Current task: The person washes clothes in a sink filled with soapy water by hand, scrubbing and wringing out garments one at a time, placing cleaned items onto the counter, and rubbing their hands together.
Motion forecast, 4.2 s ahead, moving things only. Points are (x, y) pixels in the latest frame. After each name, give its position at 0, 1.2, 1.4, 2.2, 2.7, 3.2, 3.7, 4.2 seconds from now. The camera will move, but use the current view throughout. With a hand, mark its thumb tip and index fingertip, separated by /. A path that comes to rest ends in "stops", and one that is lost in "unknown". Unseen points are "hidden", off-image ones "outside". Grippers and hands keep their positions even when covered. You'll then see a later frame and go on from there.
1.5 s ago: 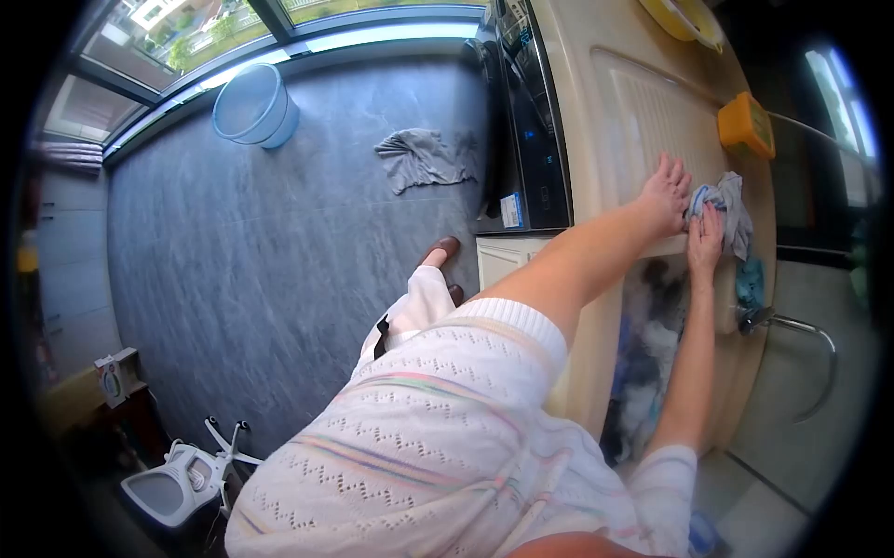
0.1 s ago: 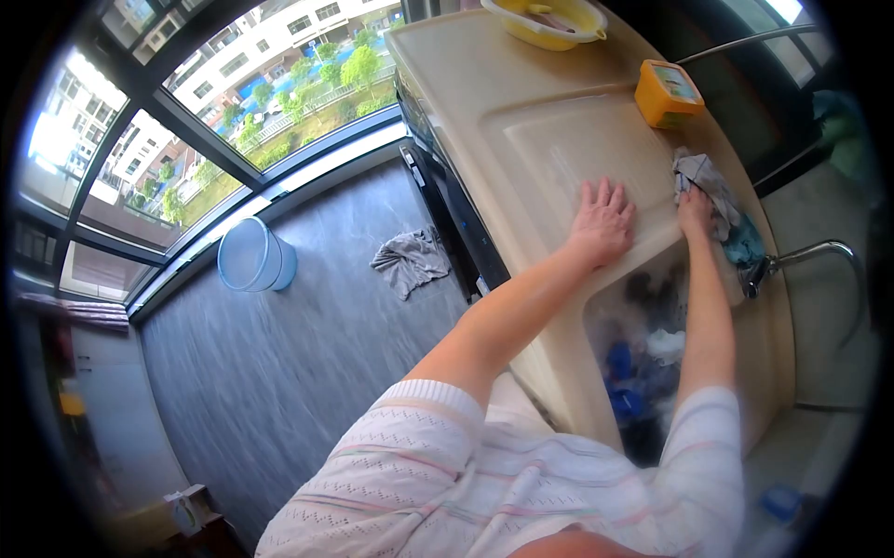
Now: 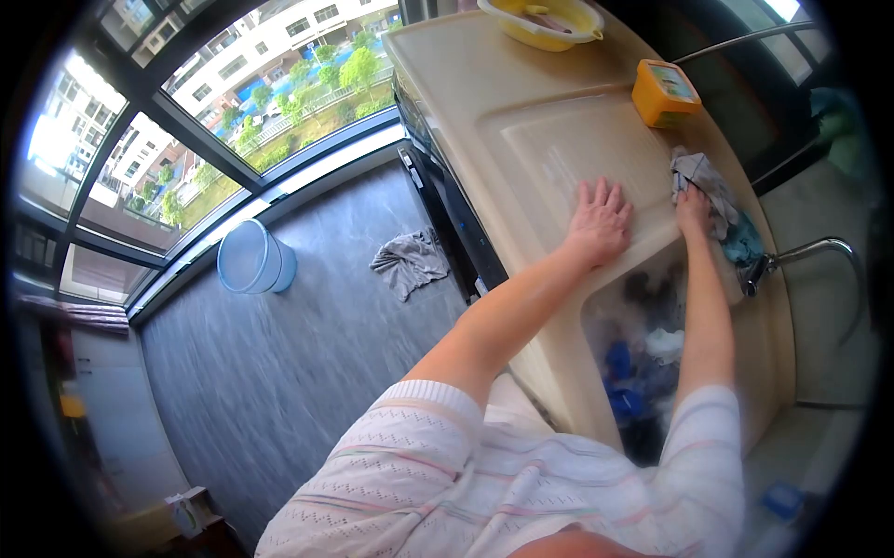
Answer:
grey cloth with blue trim: (703, 187) (702, 174) (700, 173) (697, 169) (703, 189) (703, 189) (703, 189) hidden
white garment: (664, 343) (664, 343) (664, 343) (664, 343) (664, 343) (675, 344) (688, 370) (710, 369)
left hand: (628, 233)/(627, 203) (625, 224)/(622, 203) (624, 225)/(621, 203) (621, 223)/(619, 204) (619, 223)/(618, 203) (621, 224)/(620, 206) (651, 224)/(649, 208) (676, 387)/(682, 364)

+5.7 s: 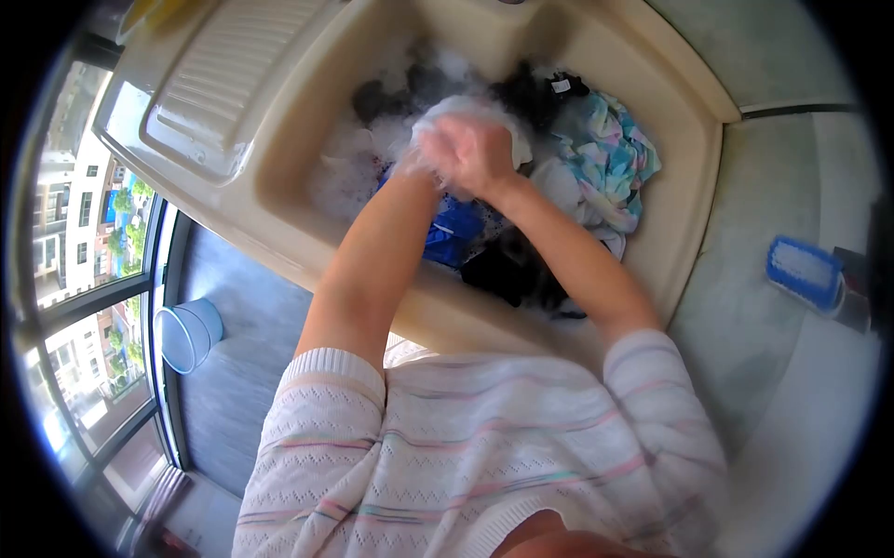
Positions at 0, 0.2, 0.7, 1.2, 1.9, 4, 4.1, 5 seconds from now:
white garment: (475, 123) (517, 115) (542, 124) (515, 112) (518, 129) hidden hidden (530, 106)
left hand: (479, 91)/(489, 92) (486, 83)/(488, 84) (497, 112)/(493, 95) (487, 70)/(494, 70) (490, 58)/(503, 69) unknown
right hand: (440, 131)/(450, 126) (540, 97)/(548, 103) (565, 108)/(557, 96) (534, 93)/(530, 76) (537, 100)/(538, 105) unknown

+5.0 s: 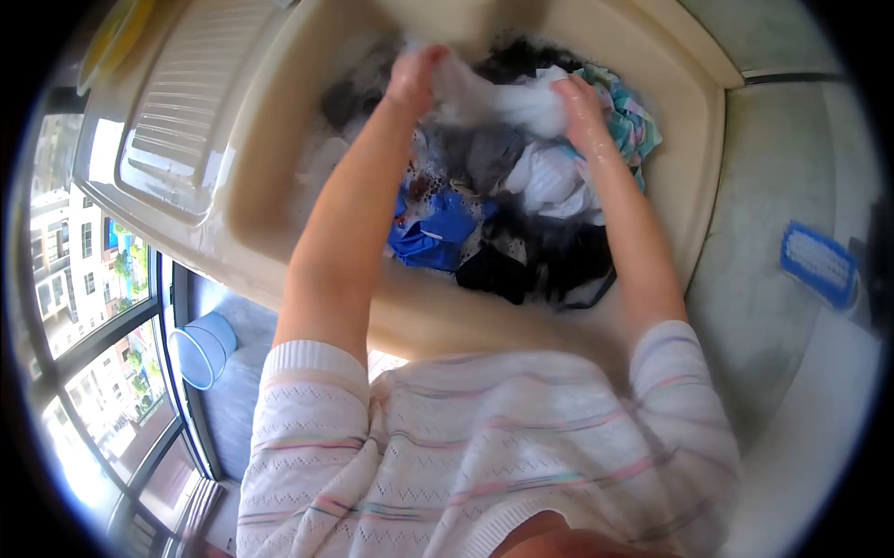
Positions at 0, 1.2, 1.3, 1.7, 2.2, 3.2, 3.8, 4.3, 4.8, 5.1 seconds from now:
white garment: (503, 100) (473, 40) (494, 68) (478, 88) (518, 91) (522, 105) (491, 75) (459, 120) (463, 106) (426, 114)
left hand: (461, 66)/(457, 71) (448, 17)/(440, 8) (454, 45)/(444, 44) (466, 72)/(458, 82) (463, 70)/(462, 70) (518, 113)/(499, 57) (441, 44)/(443, 35) (446, 71)/(454, 78) (436, 90)/(418, 84) (432, 99)/(443, 95)
right hand: (543, 87)/(542, 85) (541, 106)/(531, 89) (556, 84)/(552, 68) (496, 105)/(490, 91) (556, 80)/(555, 71) (537, 94)/(522, 71) (538, 106)/(535, 89) (453, 61)/(458, 62) (506, 106)/(506, 103) (391, 129)/(398, 121)

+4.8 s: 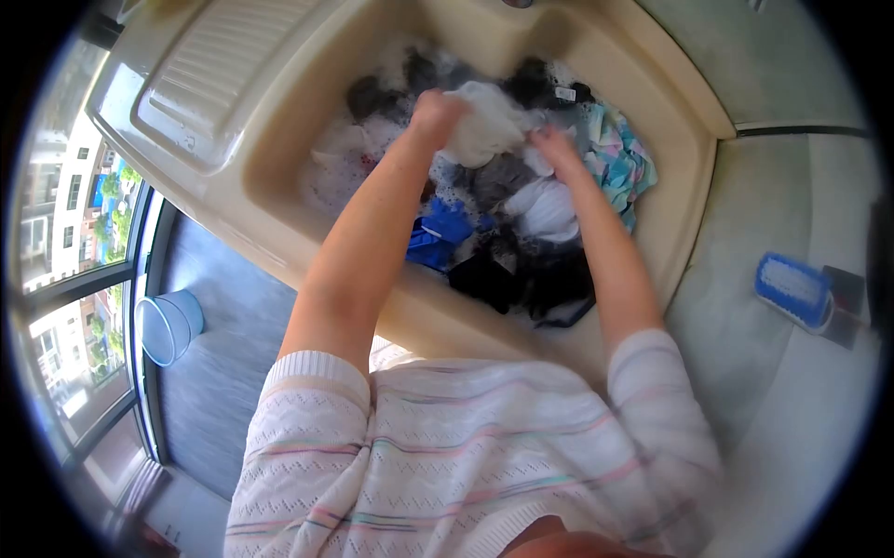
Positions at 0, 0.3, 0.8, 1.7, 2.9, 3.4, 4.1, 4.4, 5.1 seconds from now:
white garment: (487, 123) (462, 120) (506, 136) (512, 136) (499, 94) (509, 108) (585, 74) (512, 122) (533, 117)
left hand: (468, 102)/(449, 94) (465, 110)/(476, 108) (499, 100)/(502, 99) (505, 114)/(506, 103) (493, 86)/(493, 96) (457, 84)/(455, 75) (477, 98)/(477, 92) (488, 113)/(487, 111) (494, 99)/(483, 87)
right hand: (528, 130)/(527, 128) (434, 125)/(441, 120) (525, 104)/(525, 110) (533, 106)/(538, 107) (496, 91)/(487, 72) (557, 115)/(563, 102) (642, 48)/outside (516, 136)/(515, 121) (553, 109)/(565, 103)

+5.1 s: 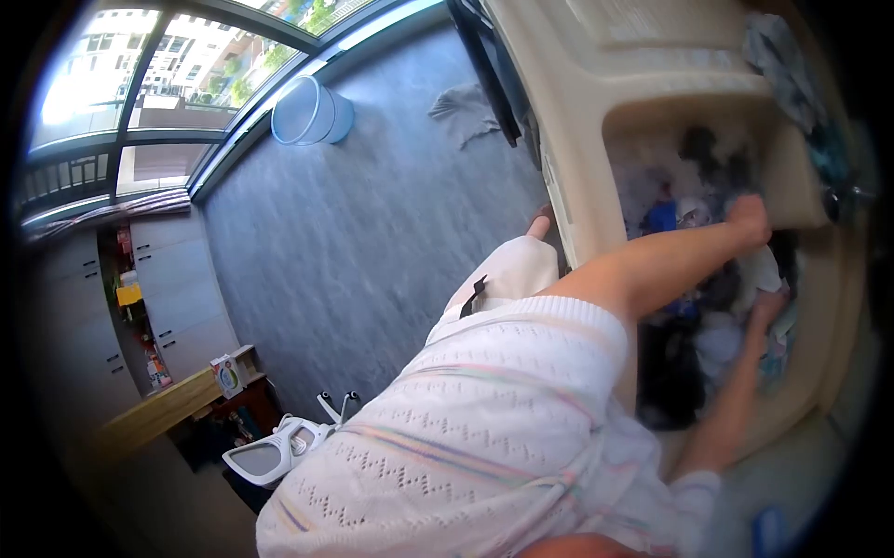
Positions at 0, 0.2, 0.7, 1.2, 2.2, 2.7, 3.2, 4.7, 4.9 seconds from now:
white garment: (757, 269) (758, 269) (767, 283) (756, 262) (755, 293) (763, 290) (766, 279) (756, 271) (737, 287)
left hand: (760, 239)/(759, 222) (756, 270)/(770, 237) (776, 251)/(771, 233) (769, 243)/(771, 236) (741, 279)/(747, 268) (759, 279)/(764, 252) (763, 200)/(762, 197) (765, 217)/(761, 215) (766, 231)/(759, 231)
right hand: (766, 274)/(773, 277) (751, 275)/(758, 272) (785, 319)/(784, 302) (770, 252)/(770, 241) (765, 288)/(768, 265) (779, 301)/(778, 291) (793, 295)/(791, 306) (774, 262)/(779, 270) (756, 278)/(765, 266)

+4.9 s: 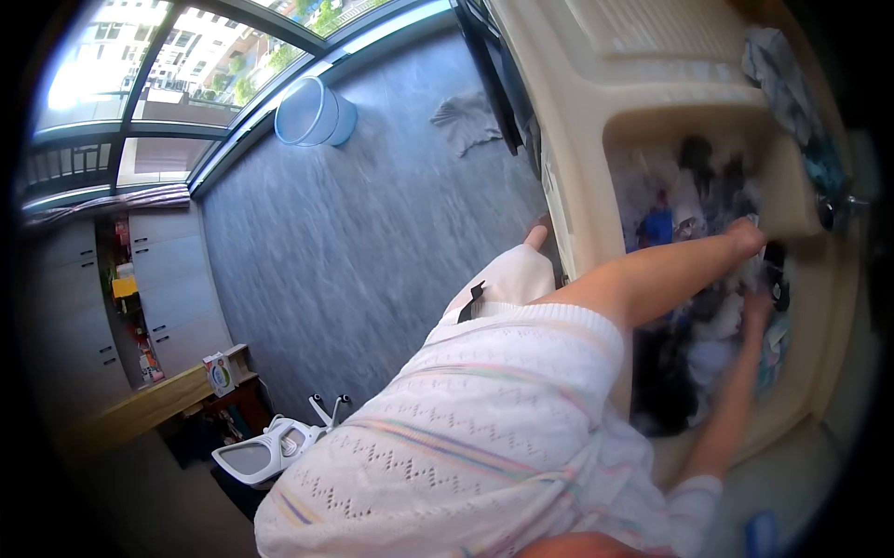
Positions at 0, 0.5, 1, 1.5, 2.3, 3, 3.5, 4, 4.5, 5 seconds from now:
white garment: (732, 296) (760, 262) (784, 293) (800, 272) (759, 270) (752, 247) (747, 247) (740, 254) (740, 253) (771, 279)
left hand: (761, 241)/(754, 241) (762, 250)/(765, 252) (791, 287)/(788, 260) (757, 291)/(750, 277) (758, 245)/(749, 238) (745, 211)/(743, 209) (746, 215)/(761, 225) (753, 229)/(737, 211) (757, 220)/(755, 219) (734, 209)/(730, 188)
right hand: (751, 287)/(759, 276) (778, 244)/(773, 243) (827, 300)/(817, 279) (824, 304)/(830, 299) (732, 288)/(737, 287) (752, 286)/(764, 293) (722, 251)/(734, 233) (734, 291)/(745, 289) (749, 258)/(755, 257) (803, 311)/(816, 289)

